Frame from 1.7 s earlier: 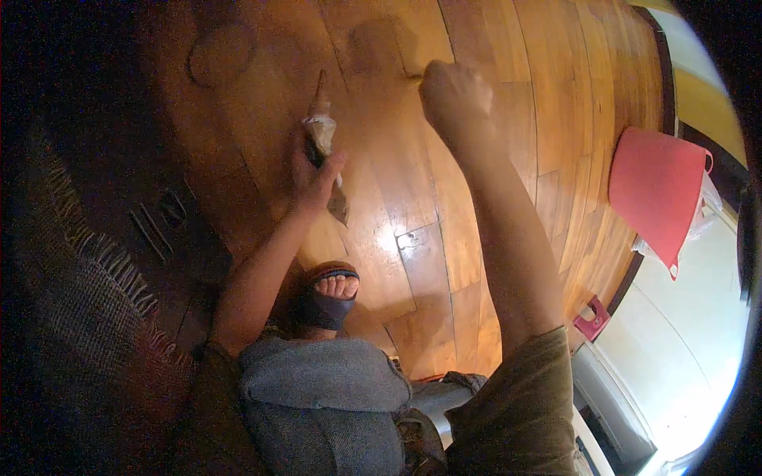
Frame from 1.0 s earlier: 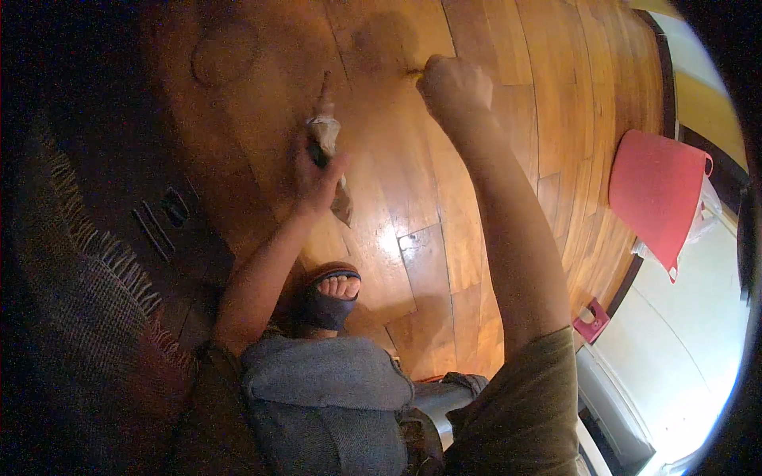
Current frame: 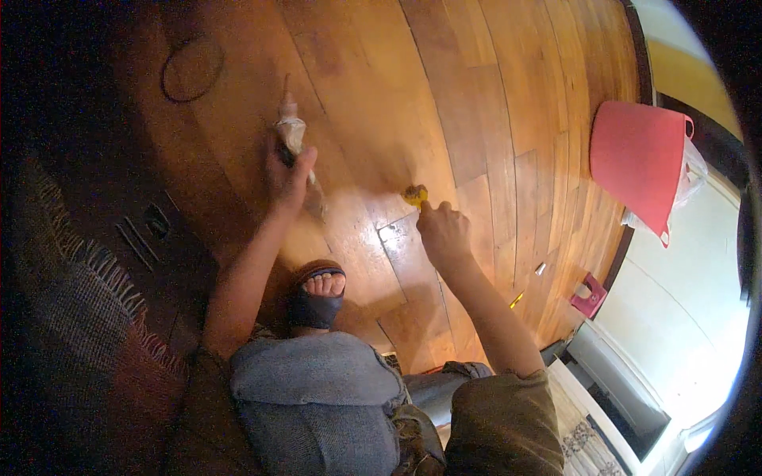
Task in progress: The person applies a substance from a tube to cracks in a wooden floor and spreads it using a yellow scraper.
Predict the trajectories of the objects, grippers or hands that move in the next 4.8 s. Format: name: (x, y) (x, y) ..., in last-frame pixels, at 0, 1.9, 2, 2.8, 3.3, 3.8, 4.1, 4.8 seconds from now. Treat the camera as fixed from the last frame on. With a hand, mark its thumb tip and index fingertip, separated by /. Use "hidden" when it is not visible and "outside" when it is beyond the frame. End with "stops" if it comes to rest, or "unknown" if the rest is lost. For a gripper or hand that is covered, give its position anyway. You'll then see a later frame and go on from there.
wood filler tube with green label: (295, 150) (285, 149) (303, 154) (444, 285) (433, 277) (426, 243) (426, 242) (436, 246)
yellow plastic scraper: (419, 200) (489, 352) (478, 339) (484, 332) stops
left hand: (310, 152)/(293, 132) (294, 107)/(294, 124) (318, 113)/(313, 129) (461, 276)/(433, 256) (433, 270)/(426, 256) (430, 237)/(428, 233) (423, 234)/(426, 230) (424, 230)/(434, 226)
right hand: (427, 216)/(430, 214) (493, 354)/(484, 351) (481, 340)/(476, 335) (458, 294)/(441, 282) (439, 265)/(440, 264) (435, 230)/(434, 232) (431, 232)/(439, 237) (431, 228)/(441, 235)

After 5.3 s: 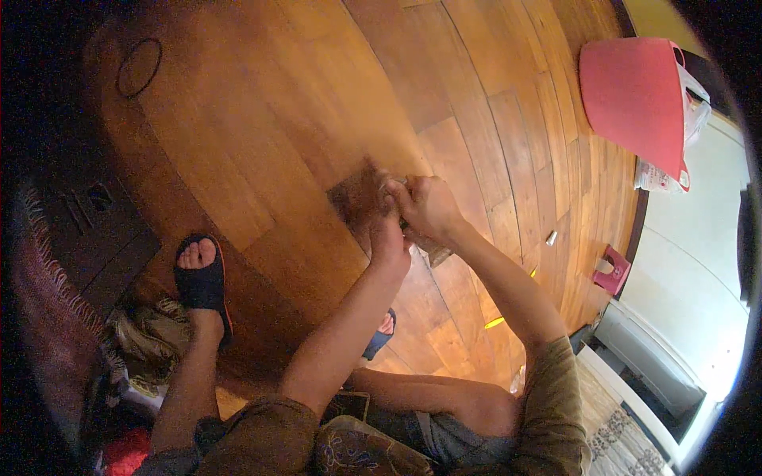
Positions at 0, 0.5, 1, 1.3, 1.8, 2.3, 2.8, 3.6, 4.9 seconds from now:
wood filler tube with green label: (402, 209) (393, 208) (397, 200) (400, 200) (409, 211) (407, 209) (403, 206) (411, 217) (424, 246)
left hand: (384, 192)/(394, 187) (370, 200)/(390, 185) (387, 193)/(407, 180) (398, 192)/(414, 183) (399, 205)/(420, 198) (404, 205)/(403, 193) (405, 202)/(408, 196) (414, 218)/(418, 211) (425, 246)/(428, 239)
right hand: (390, 187)/(409, 199) (378, 196)/(395, 194) (379, 191)/(394, 190) (380, 195)/(393, 189) (394, 206)/(398, 198) (393, 197)/(400, 193) (393, 202)/(395, 196) (400, 213)/(402, 207) (413, 247)/(414, 237)

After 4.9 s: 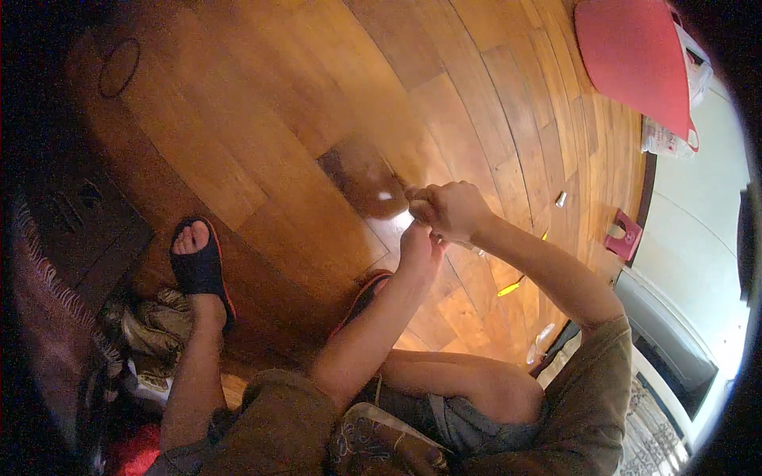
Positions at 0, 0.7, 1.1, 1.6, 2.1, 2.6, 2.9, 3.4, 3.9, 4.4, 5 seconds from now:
wood filler tube with green label: (431, 209) (435, 207) (438, 211) (436, 216) (434, 213) (436, 215) (438, 217) (443, 230) (441, 271) (416, 235) (230, 158)
yellow plastic scraper: (511, 287) (511, 287) (511, 287) (511, 287) (511, 287) (511, 287) (511, 287) (511, 287) (511, 287) (511, 287) (516, 265)
left hand: (432, 209)/(435, 203) (434, 198)/(436, 193) (437, 204)/(442, 204) (434, 213)/(439, 211) (427, 213)/(431, 204) (436, 213)/(437, 206) (435, 215)/(441, 210) (439, 226)/(448, 223) (439, 270)/(432, 252) (427, 213)/(426, 193) (227, 124)/(220, 111)
right hand: (419, 210)/(420, 200) (431, 196)/(445, 196) (434, 201)/(444, 204) (430, 209)/(429, 207) (426, 209)/(426, 204) (427, 213)/(431, 206) (427, 213)/(433, 213) (432, 226)/(434, 223) (453, 277)/(445, 269) (507, 286)/(503, 290) (510, 271)/(508, 275)

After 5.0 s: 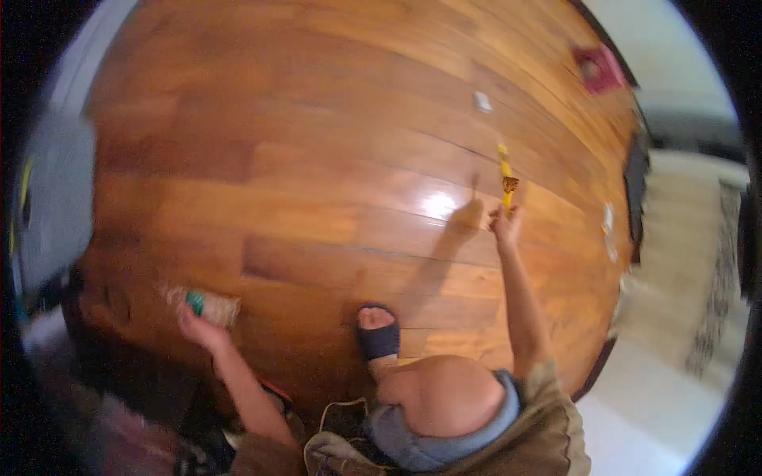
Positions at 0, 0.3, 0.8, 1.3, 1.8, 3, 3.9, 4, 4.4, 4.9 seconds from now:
wood filler tube with green label: (202, 305) (225, 301) stops
yellow plastic scraper: (508, 195) (327, 194) (250, 220) (256, 215) (261, 217) (282, 225) (310, 231) (320, 231) (283, 195) (266, 191)
left hand: (182, 293)/(179, 284) (199, 299)/(204, 301) (203, 300)/(209, 295) stops
right hand: (506, 205)/(509, 209) (343, 202)/(342, 186) (259, 210)/(246, 214) (268, 218)/(262, 210) (272, 224)/(267, 213) (294, 230)/(288, 221) (326, 237)/(322, 228) (333, 237)/(330, 227) (288, 193)/(278, 190) (271, 180)/(262, 180)

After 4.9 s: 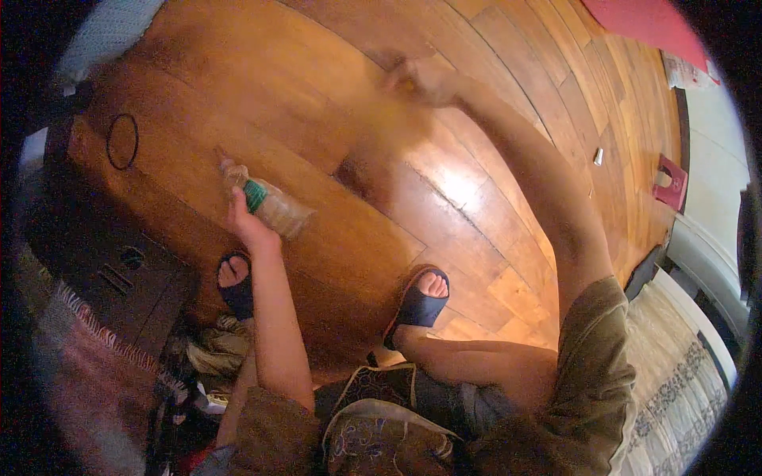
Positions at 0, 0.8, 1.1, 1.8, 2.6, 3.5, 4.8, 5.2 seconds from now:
wood filler tube with green label: (265, 200) (263, 199) (264, 198) (265, 196) (262, 194) (263, 193) (253, 197) (249, 195)
yellow plastic scraper: (387, 107) (388, 106) hidden hidden (350, 106) (402, 154) (458, 192) (422, 155)
right hand: (402, 100)/(389, 94) (402, 97)/(394, 92) (402, 101)/(395, 99) (413, 112)/(404, 103) (373, 124)/(373, 123) (408, 171)/(408, 171) (474, 201)/(472, 183) (443, 143)/(426, 131)

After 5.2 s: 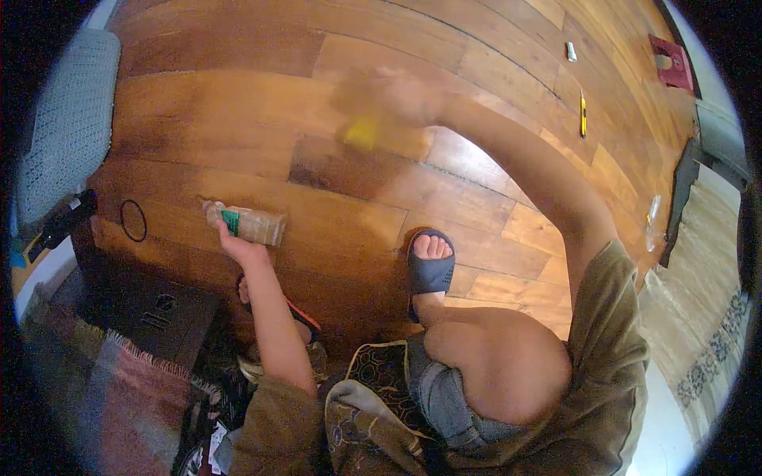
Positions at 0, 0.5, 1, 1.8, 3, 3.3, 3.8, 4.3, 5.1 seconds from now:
wood filler tube with green label: (242, 223) (239, 227) (240, 227) (238, 223) (238, 226) (241, 222) (245, 223) (248, 219) (135, 229)
yellow plastic scraper: (364, 127) (365, 123) (357, 130) (358, 127) (343, 131) (338, 132) (361, 140) (382, 148) hidden
left hand: (216, 220)/(224, 210) (213, 223)/(224, 214) (213, 222)/(223, 214) (213, 222)/(224, 210) (213, 222)/(224, 211) (213, 221)/(222, 210) (217, 221)/(227, 211) (220, 219)/(230, 209) (113, 216)/(122, 219)
right hand: (379, 107)/(357, 104) (378, 111)/(361, 104) (375, 108)/(369, 105) (372, 108)/(368, 106) (368, 121)/(370, 121) (361, 135)/(365, 138) (396, 164)/(396, 163) (392, 156)/(394, 156) (334, 153)/(334, 150)

